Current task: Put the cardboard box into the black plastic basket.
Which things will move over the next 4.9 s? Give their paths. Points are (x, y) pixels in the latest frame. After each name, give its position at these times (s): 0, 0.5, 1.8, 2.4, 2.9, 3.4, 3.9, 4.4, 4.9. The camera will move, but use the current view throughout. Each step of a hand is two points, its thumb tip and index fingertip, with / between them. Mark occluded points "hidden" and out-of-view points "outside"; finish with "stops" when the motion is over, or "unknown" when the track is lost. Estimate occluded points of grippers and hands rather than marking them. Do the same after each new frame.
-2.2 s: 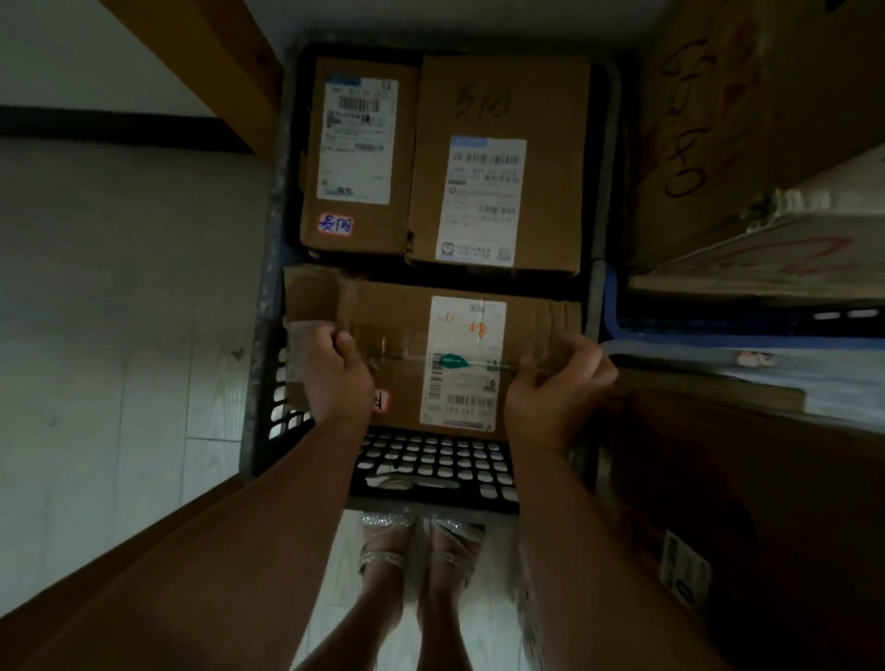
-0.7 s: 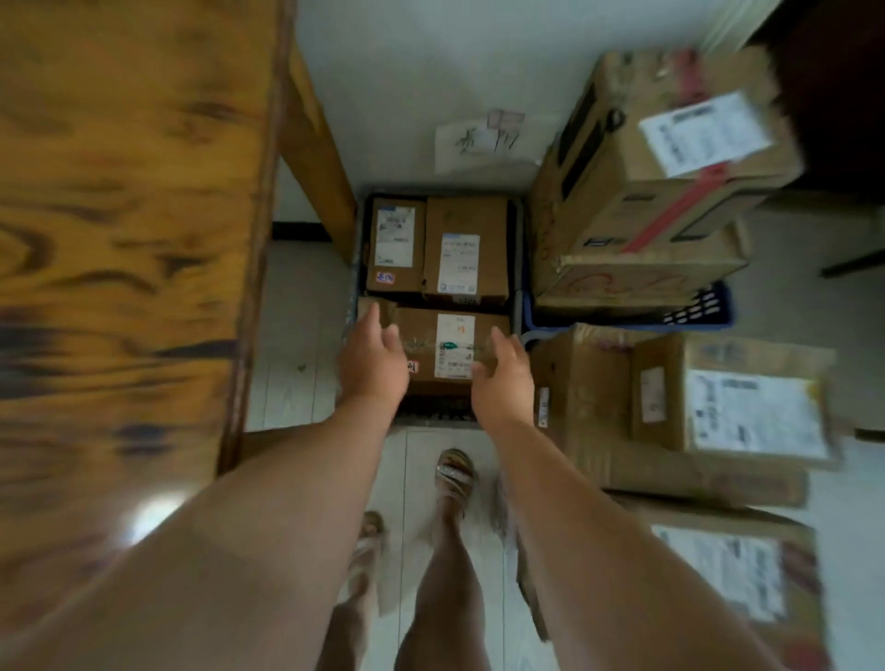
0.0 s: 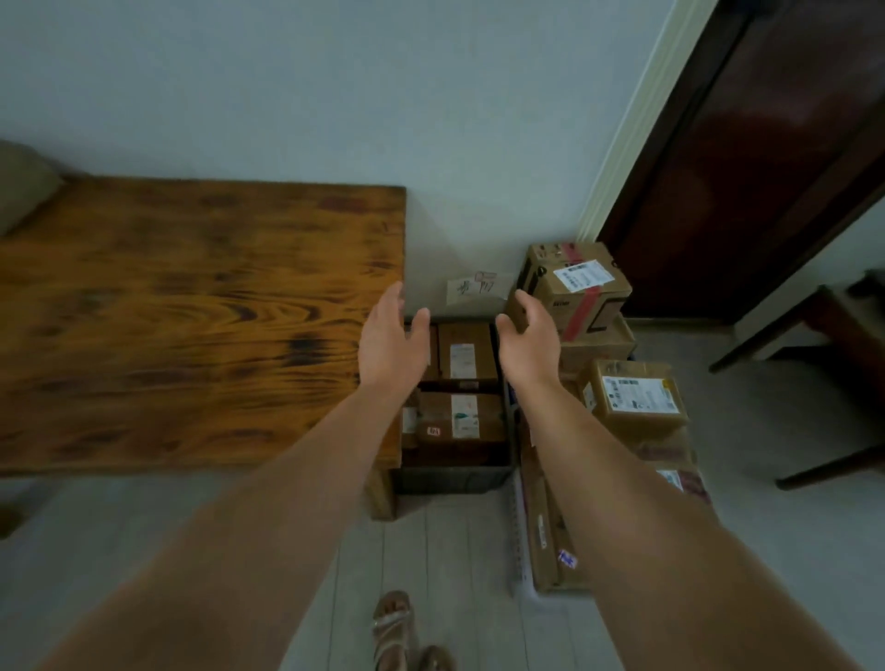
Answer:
left hand: (419, 305)/(390, 273) (182, 269)/(140, 228) outside outside outside outside outside outside outside
right hand: (502, 310)/(519, 284) (301, 263)/(328, 226) outside outside/(2, 198) outside/(4, 189) outside outside outside outside

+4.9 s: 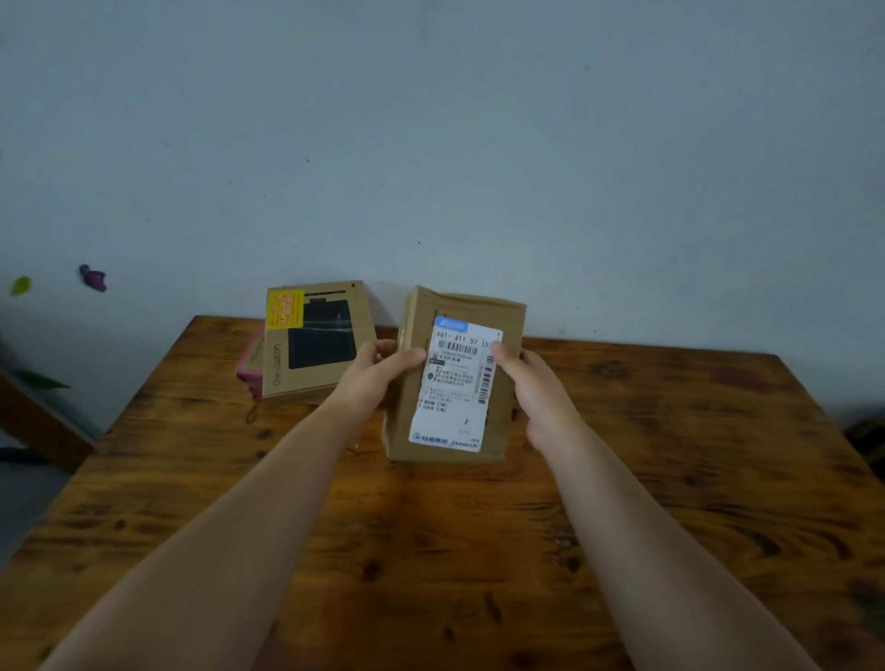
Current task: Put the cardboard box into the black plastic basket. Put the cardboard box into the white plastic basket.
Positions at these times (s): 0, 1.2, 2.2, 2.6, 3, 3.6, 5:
small cardboard box with cartoon drawing: (455, 376) (644, 479) outside outside outside (816, 586) (695, 502)
left hand: (425, 356)/(407, 349) (626, 506)/(588, 457) outside outside outside (810, 570)/(800, 571) (703, 496)/(687, 497)
right hand: (488, 343)/(483, 348) (713, 520)/(699, 468) outside outside outside (866, 583)/(852, 567) (755, 502)/(743, 488)

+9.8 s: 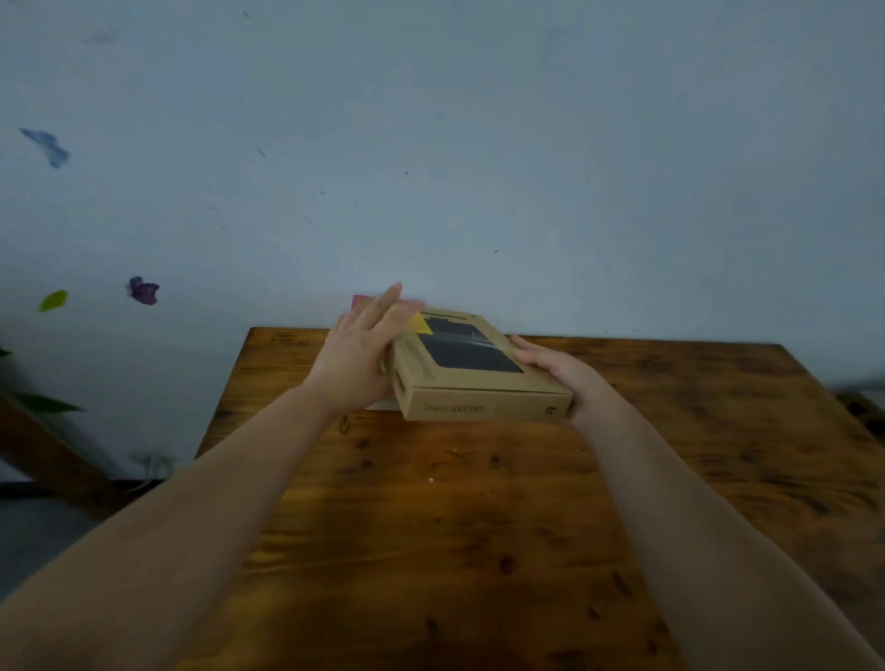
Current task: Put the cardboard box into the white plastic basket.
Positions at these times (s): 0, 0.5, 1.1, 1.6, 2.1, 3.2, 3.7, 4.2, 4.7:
flat Wacom tablet cardboard box: (474, 362) (442, 313) (437, 356) (462, 378) (520, 323) outside outside outside outside
left hand: (418, 380)/(418, 303) (425, 333)/(420, 309) (390, 352)/(382, 343) (390, 326)/(398, 316) (474, 370)/(472, 353) outside outside outside outside
right hand: (510, 353)/(507, 335) (503, 355)/(514, 303) (486, 387)/(491, 354) (523, 364)/(512, 326) (527, 380)/(515, 370) outside outside outside outside

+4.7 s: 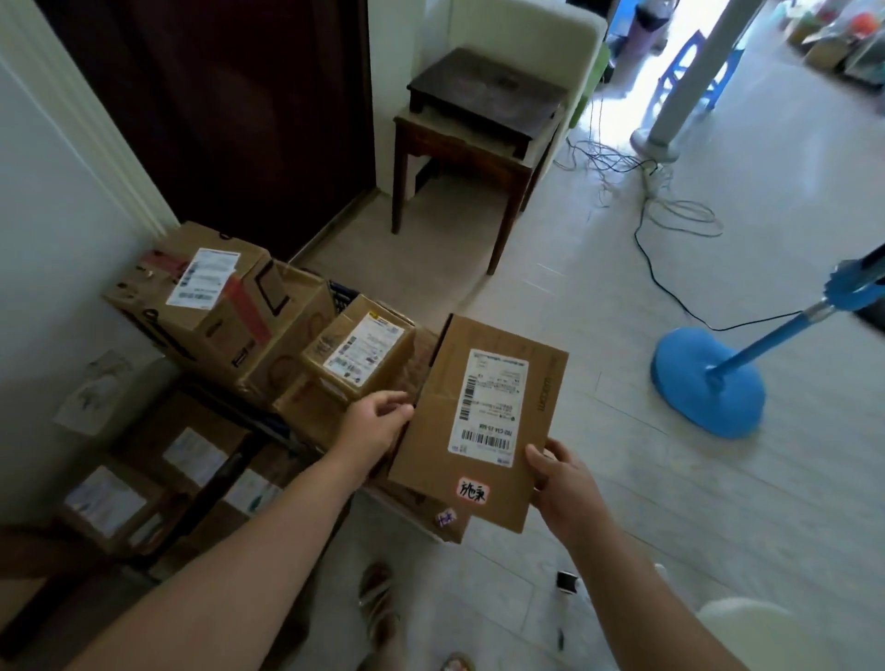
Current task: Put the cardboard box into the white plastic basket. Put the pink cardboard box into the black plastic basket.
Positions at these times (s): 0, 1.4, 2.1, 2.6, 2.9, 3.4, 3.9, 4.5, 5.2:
flat Wacom tablet cardboard box: (481, 421) (377, 352) (378, 403) (378, 403) (378, 403) (378, 403) (378, 403) hidden hidden
small cardboard box with yellow-edged label: (359, 350) (253, 328) (348, 323) (377, 337) (384, 341) (384, 341) (384, 341) hidden hidden
left hand: (408, 405)/(406, 393) (284, 356)/(213, 315) (369, 357)/(312, 308) (386, 364)/(340, 325) (353, 342)/(308, 308) (310, 438)/(208, 423) unknown
right hand: (523, 451)/(521, 438) (394, 376)/(406, 378) (395, 341)/(381, 346) (393, 353)/(412, 348) (406, 338)/(417, 328) (389, 399)/(392, 362) unknown

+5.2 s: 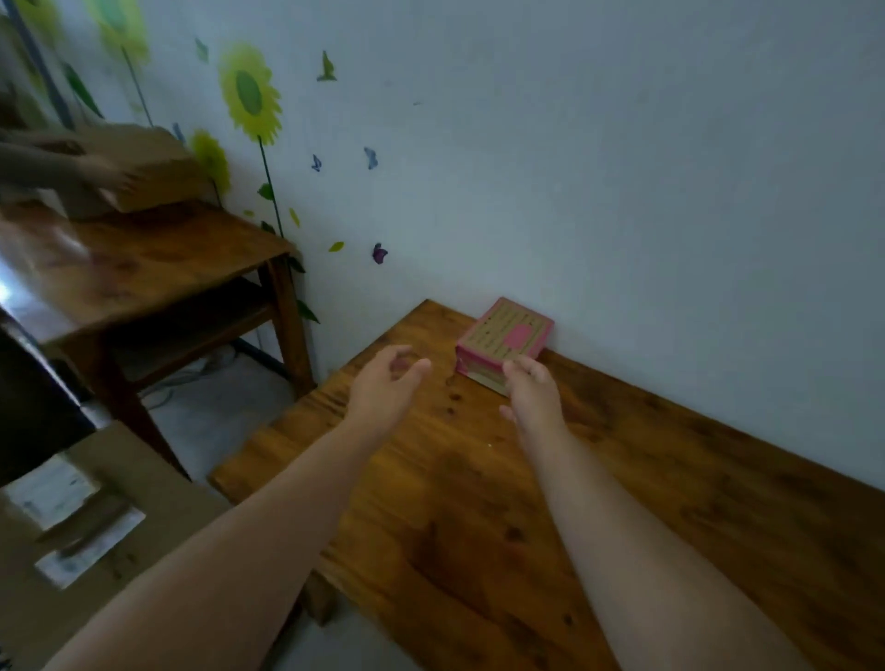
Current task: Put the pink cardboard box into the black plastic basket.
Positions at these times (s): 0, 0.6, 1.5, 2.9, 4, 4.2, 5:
pink cardboard box: (505, 344) (505, 344) (508, 334) (482, 337) (493, 300) (501, 316) (720, 493)
left hand: (425, 356)/(411, 342) (445, 295)/(441, 292) (473, 318)/(469, 307) (451, 277)/(450, 288) (441, 276)/(445, 277) (446, 280)/(452, 284) (656, 437)/(661, 430)
right hand: (506, 360)/(510, 355) (506, 327)/(520, 332) (517, 335)/(527, 345) (485, 321)/(511, 309) (526, 286)/(531, 293) (538, 312)/(537, 312) (846, 571)/(840, 555)

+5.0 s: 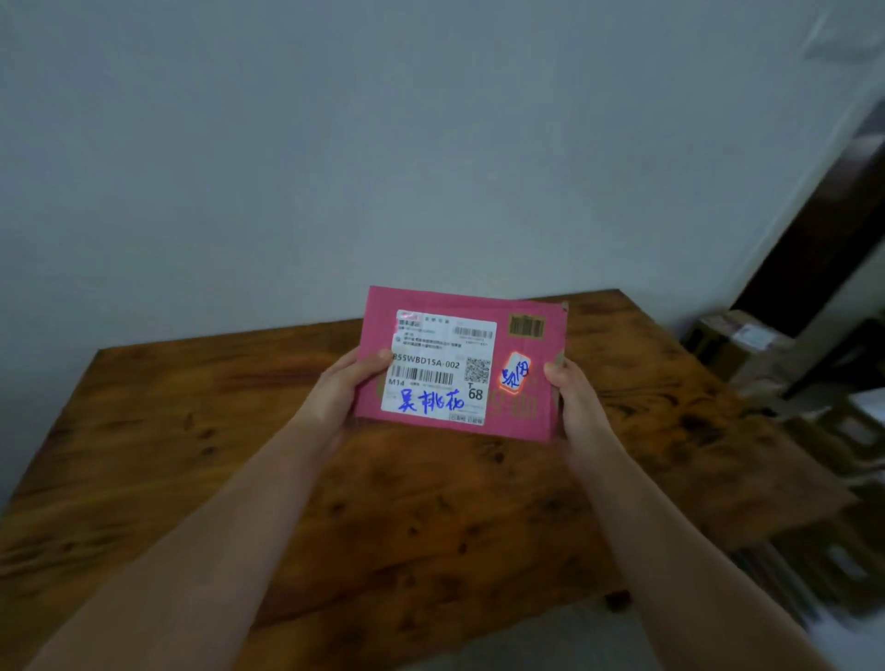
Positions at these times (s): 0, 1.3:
pink cardboard box: (460, 364) (785, 325)
left hand: (393, 356)/(398, 346) (750, 312)/(736, 317)
right hand: (534, 365)/(531, 356) (842, 326)/(820, 330)

